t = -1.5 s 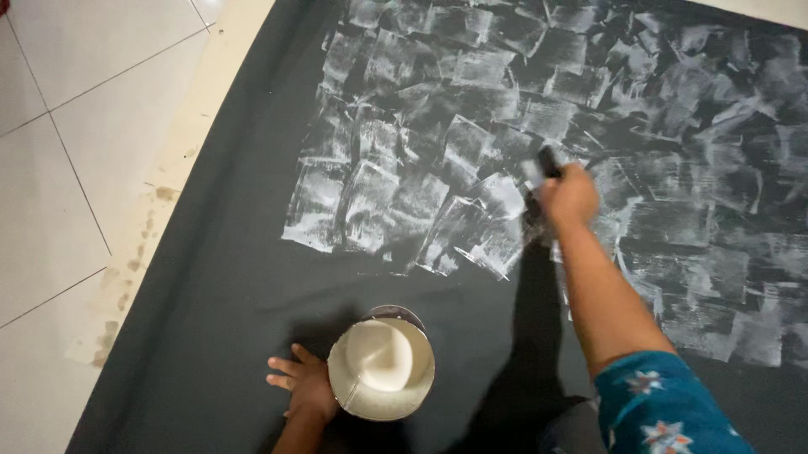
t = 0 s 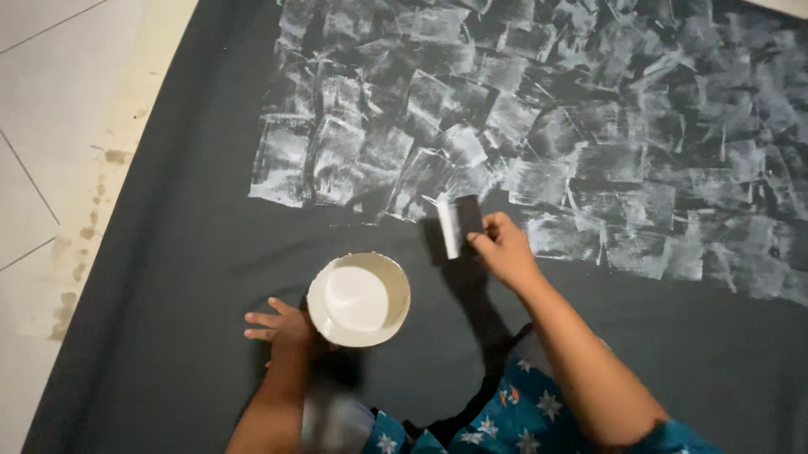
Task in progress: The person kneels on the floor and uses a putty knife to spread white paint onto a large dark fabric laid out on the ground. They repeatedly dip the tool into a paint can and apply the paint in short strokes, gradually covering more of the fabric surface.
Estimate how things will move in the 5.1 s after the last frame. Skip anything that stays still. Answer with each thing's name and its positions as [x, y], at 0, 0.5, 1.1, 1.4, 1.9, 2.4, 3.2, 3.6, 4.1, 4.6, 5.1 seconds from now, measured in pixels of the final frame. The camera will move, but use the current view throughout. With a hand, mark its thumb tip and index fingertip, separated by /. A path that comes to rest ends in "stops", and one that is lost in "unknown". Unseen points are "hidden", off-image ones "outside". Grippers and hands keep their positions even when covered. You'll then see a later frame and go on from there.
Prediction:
black putty knife: [461, 226] [454, 215] [615, 262] [588, 256] [633, 287] [628, 297] [638, 277] [537, 371] [526, 398] [584, 413] [540, 353]
brown can of white paint: [359, 300] [359, 300] [359, 300] [359, 300] [359, 300] [359, 300] [359, 300] [359, 300] [386, 305] [489, 368] [489, 368]
left hand: [341, 336]/[276, 301] [330, 312]/[267, 307] [319, 320]/[256, 306] [311, 324]/[249, 310] [291, 298]/[240, 294] [282, 313]/[246, 285] [294, 350]/[272, 304] [298, 312]/[295, 303] [362, 312]/[369, 304] [456, 353]/[459, 340] [443, 342]/[412, 318]
right hand: [468, 232]/[475, 225] [459, 237]/[467, 222] [622, 264]/[628, 266] [597, 261]/[607, 260] [629, 291]/[650, 298] [623, 304]/[640, 312] [640, 280]/[644, 294] [548, 388]/[534, 394] [534, 401]/[523, 417] [588, 432]/[587, 426] [544, 368]/[566, 350]

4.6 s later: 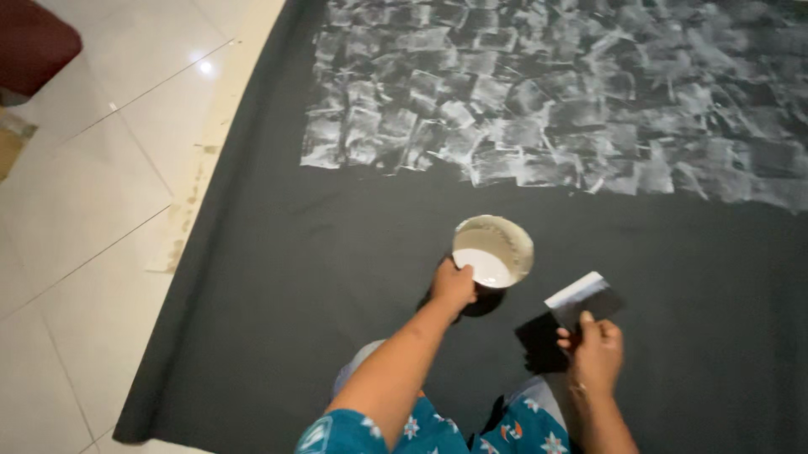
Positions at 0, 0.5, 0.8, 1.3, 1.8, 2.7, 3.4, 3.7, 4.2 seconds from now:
black putty knife: [583, 301] [532, 243] [499, 248] [522, 232] [327, 206] [333, 233] [520, 258] [525, 261] [423, 231]
left hand: [469, 264]/[471, 260] [457, 256]/[433, 252] [264, 293]/[236, 336] [248, 290]/[241, 342] [247, 302]/[239, 355] stops
right hand: [587, 312]/[590, 315] [535, 250]/[552, 239] [504, 246]/[516, 240] [529, 236]/[549, 227] [333, 198]/[334, 190] [349, 245]/[352, 243] [529, 273]/[540, 259] [517, 273]/[529, 261] [436, 234]/[444, 232]

